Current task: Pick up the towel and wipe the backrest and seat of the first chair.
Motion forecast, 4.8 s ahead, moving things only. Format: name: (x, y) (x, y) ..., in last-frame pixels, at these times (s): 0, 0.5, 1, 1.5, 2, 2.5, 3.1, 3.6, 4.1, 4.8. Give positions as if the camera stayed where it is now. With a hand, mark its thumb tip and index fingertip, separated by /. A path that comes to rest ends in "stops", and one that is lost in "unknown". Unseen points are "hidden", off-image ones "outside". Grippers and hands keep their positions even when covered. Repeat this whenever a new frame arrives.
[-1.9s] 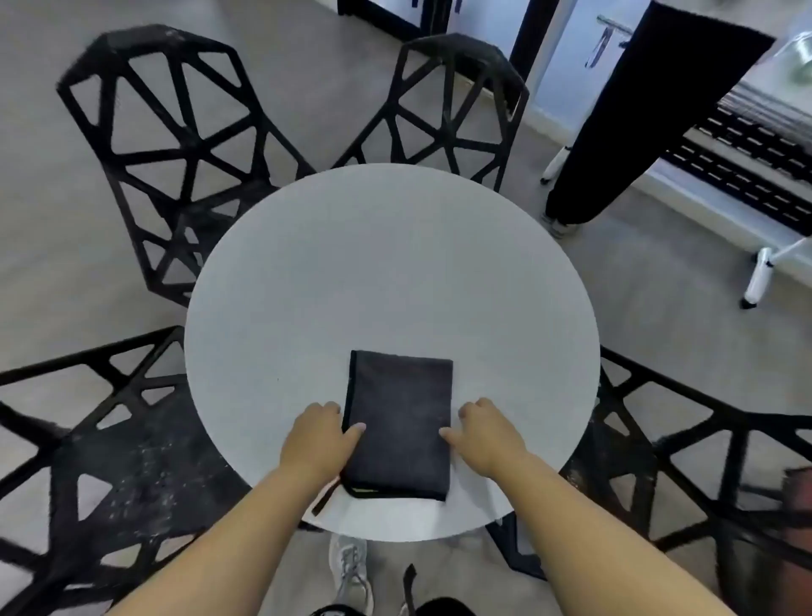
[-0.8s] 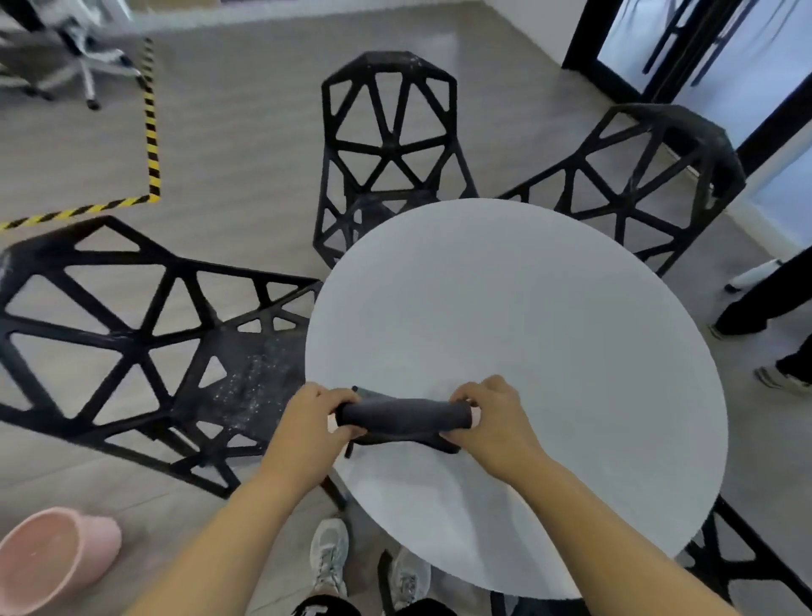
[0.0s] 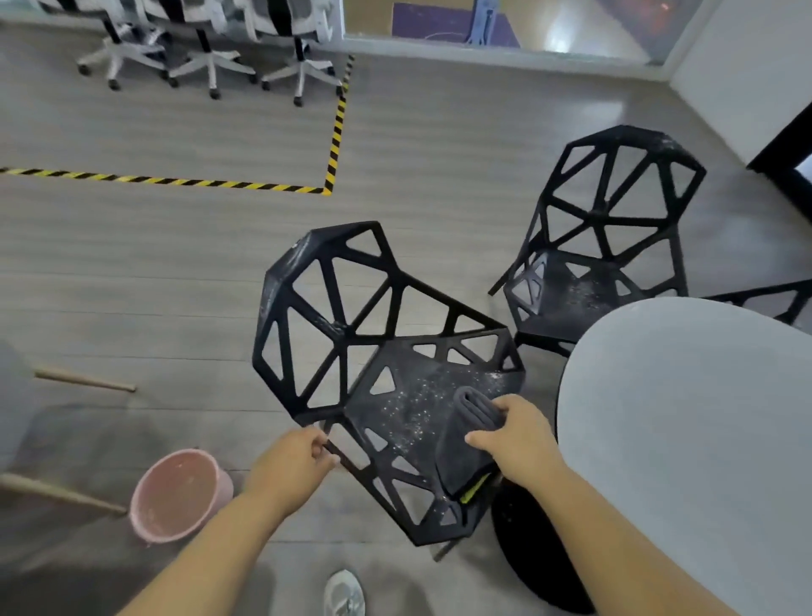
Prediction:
dark gray towel with yellow underside: (467, 442) (398, 379) (393, 392) (353, 362) (345, 372) (311, 332) (239, 274) (256, 287) (267, 283) (332, 247)
left hand: (339, 454)/(331, 449) (336, 433)/(307, 421) (306, 415)/(275, 408) (261, 388)/(249, 384) (261, 395)/(249, 388) (232, 354)/(226, 354) (233, 352)/(231, 364) (237, 353)/(231, 362) (233, 354)/(230, 363) (231, 291)/(214, 273)
right hand: (469, 435)/(486, 419) (403, 377)/(403, 364) (396, 385)/(391, 378) (358, 348)/(357, 339) (347, 334)/(347, 331) (298, 316)/(298, 311) (228, 281)/(226, 261) (243, 265)/(248, 240) (252, 265)/(247, 240) (329, 229)/(330, 216)

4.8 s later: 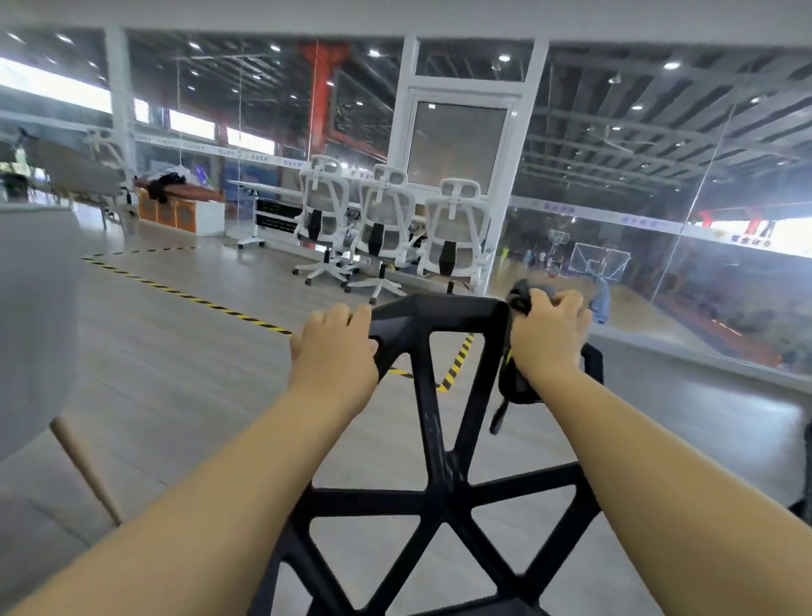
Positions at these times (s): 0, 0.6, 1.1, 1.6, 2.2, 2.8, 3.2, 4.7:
dark gray towel with yellow underside: (518, 343) (532, 346) (573, 338) (576, 379) (574, 458) (517, 337) (570, 439) (485, 472)
left hand: (370, 327)/(362, 297) (379, 327)/(361, 305) (427, 347)/(417, 282) (422, 357)/(413, 293) (425, 370)/(432, 317) (427, 418)/(445, 399) (412, 424)/(428, 412) (400, 480)/(375, 484)
right hand: (529, 309)/(531, 298) (552, 312)/(561, 306) (581, 346)/(590, 320) (582, 381)/(586, 352) (574, 460)/(590, 427) (531, 359)/(516, 323) (584, 457)/(563, 428) (481, 484)/(476, 445)

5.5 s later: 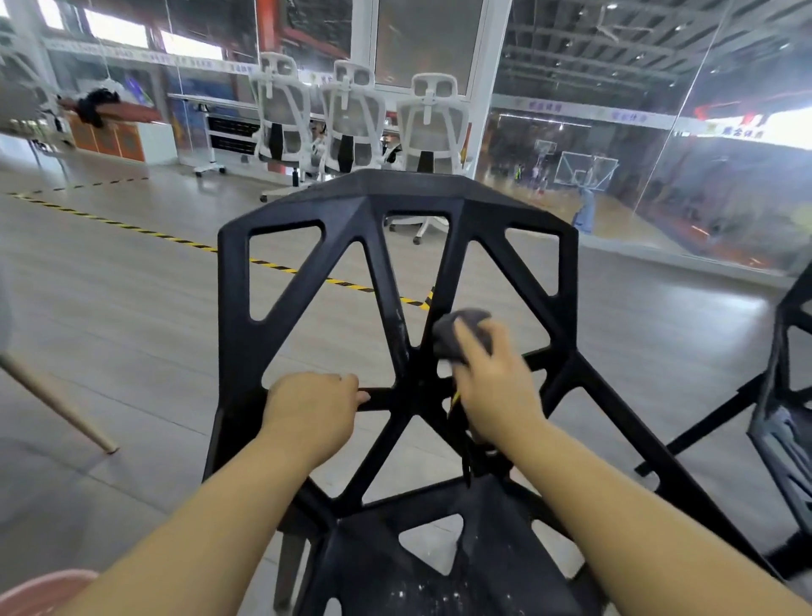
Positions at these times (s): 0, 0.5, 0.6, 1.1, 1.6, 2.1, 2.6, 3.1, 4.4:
dark gray towel with yellow underside: (457, 343) (427, 373) (409, 303) (415, 374) (388, 313) (353, 224) (359, 259) (255, 352) (318, 459)
left hand: (368, 381)/(344, 385) (340, 374)/(332, 375) (339, 378)/(331, 378) (296, 398)/(319, 384) (257, 337)/(238, 340) (232, 360)/(246, 335) (227, 372)/(242, 346) (192, 379)/(226, 353) (233, 381)/(217, 357)
right hand: (458, 361)/(457, 330) (428, 400)/(421, 363) (407, 324)/(409, 284) (414, 398)/(414, 355) (387, 341)/(391, 294) (337, 184)/(351, 140) (346, 244)/(366, 195) (261, 389)/(246, 332) (305, 474)/(316, 428)

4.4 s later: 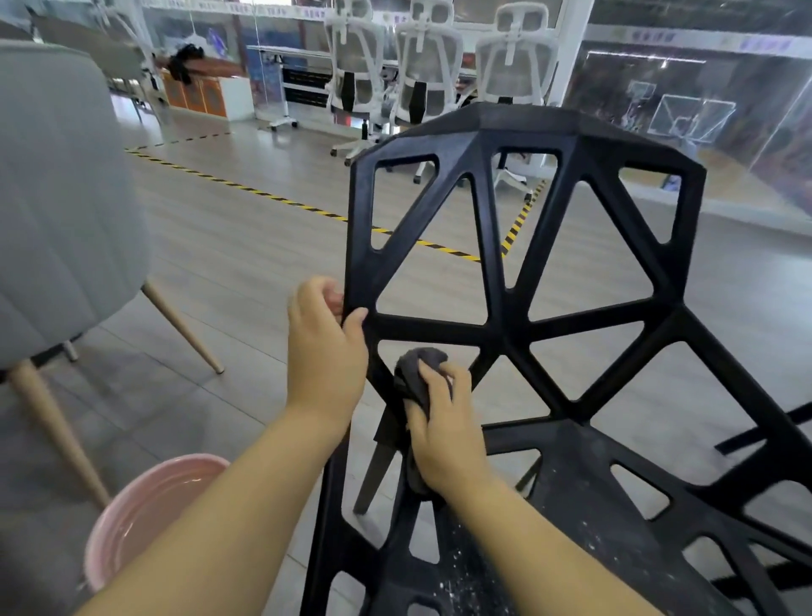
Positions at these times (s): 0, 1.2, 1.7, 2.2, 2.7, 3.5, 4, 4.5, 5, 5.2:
dark gray towel with yellow underside: (417, 382) (517, 341) (522, 350) (666, 325) (575, 411) (551, 340) (530, 386) (512, 435) (417, 332) (378, 304)
left hand: (356, 303)/(343, 281) (397, 344)/(413, 299) (427, 340)/(432, 317) (456, 334)/(451, 324) (464, 344)/(461, 331) (449, 328)/(467, 319) (452, 329)/(472, 314) (380, 408)/(386, 383) (352, 376)/(357, 382) (359, 362)/(364, 371)
right hand: (407, 393)/(415, 356) (517, 368)/(517, 330) (535, 393)/(523, 350) (661, 331)/(665, 309) (581, 425)/(575, 400) (559, 352)/(551, 327) (530, 402)/(530, 367) (512, 453)/(507, 418) (423, 352)/(420, 306) (389, 335)/(376, 301)

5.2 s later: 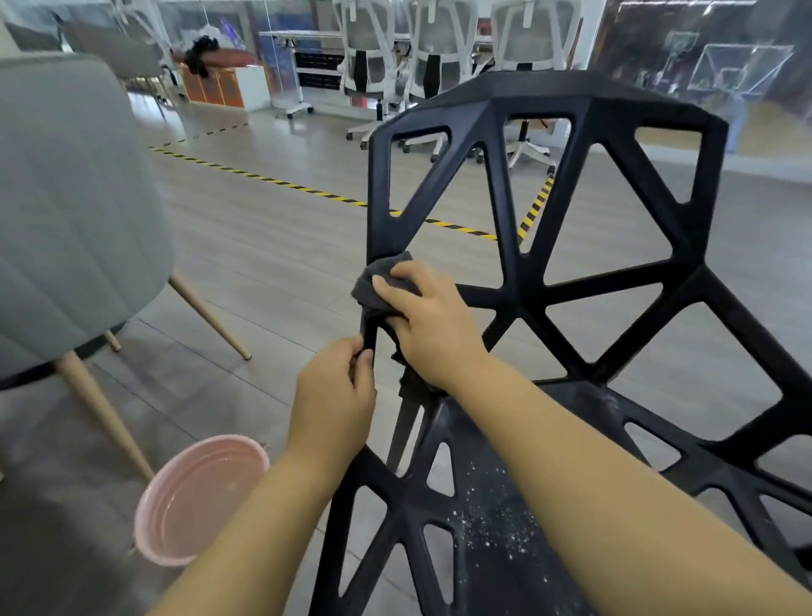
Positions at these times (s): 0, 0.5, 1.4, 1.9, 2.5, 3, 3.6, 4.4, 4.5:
dark gray towel with yellow underside: (381, 290) (436, 358) (383, 366) (416, 423) (429, 485) (437, 470) (413, 485) (372, 512) (375, 520)
left hand: (362, 347)/(368, 354) (364, 330)/(373, 343) (346, 379)/(363, 357) (360, 395)/(356, 368) (372, 370)/(368, 381) (394, 337)/(390, 348) (354, 448)/(347, 486) (345, 445)/(349, 484) (347, 445)/(344, 488)
right hand: (392, 320)/(379, 286) (436, 348)/(438, 320) (382, 368)/(388, 334) (417, 425)/(422, 393) (412, 476)/(410, 443) (424, 462)/(428, 445) (403, 468)/(402, 444) (376, 548)/(366, 511) (386, 558)/(369, 520)

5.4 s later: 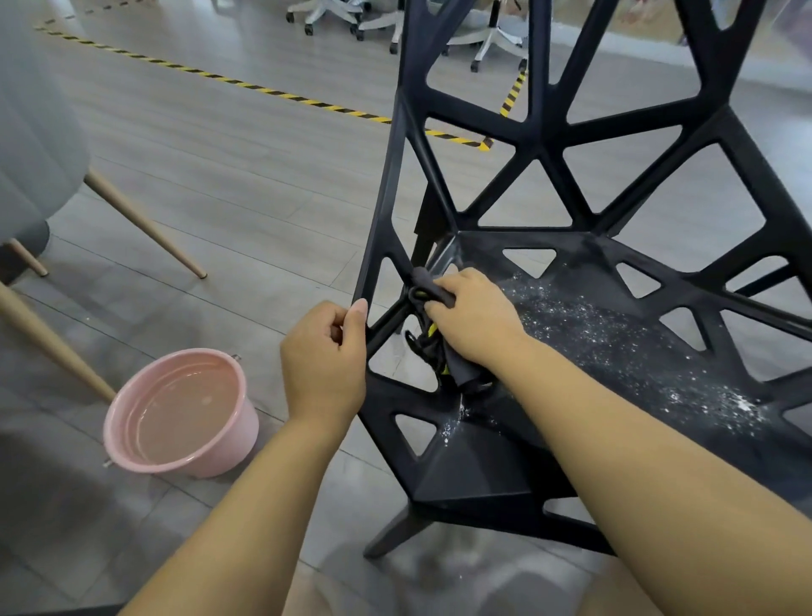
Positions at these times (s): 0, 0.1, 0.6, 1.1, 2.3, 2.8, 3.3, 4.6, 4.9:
dark gray towel with yellow underside: (438, 318) (446, 346) (398, 340) (424, 404) (511, 332) (440, 243) (575, 244) (520, 283) (475, 297)
left hand: (357, 298)/(350, 339) (363, 283)/(358, 325) (361, 281)/(356, 320) (360, 295)/(364, 309) (405, 396)/(383, 411) (404, 292)/(404, 296) (397, 285)/(403, 294) (402, 281)/(411, 296) (398, 287)/(407, 302)
right hand: (430, 295)/(427, 291) (438, 321)/(436, 315) (382, 343)/(378, 311) (426, 424)/(407, 406) (505, 324)/(502, 301) (441, 243)/(440, 240) (586, 237)/(582, 232) (525, 252)/(526, 250) (484, 300)/(472, 276)

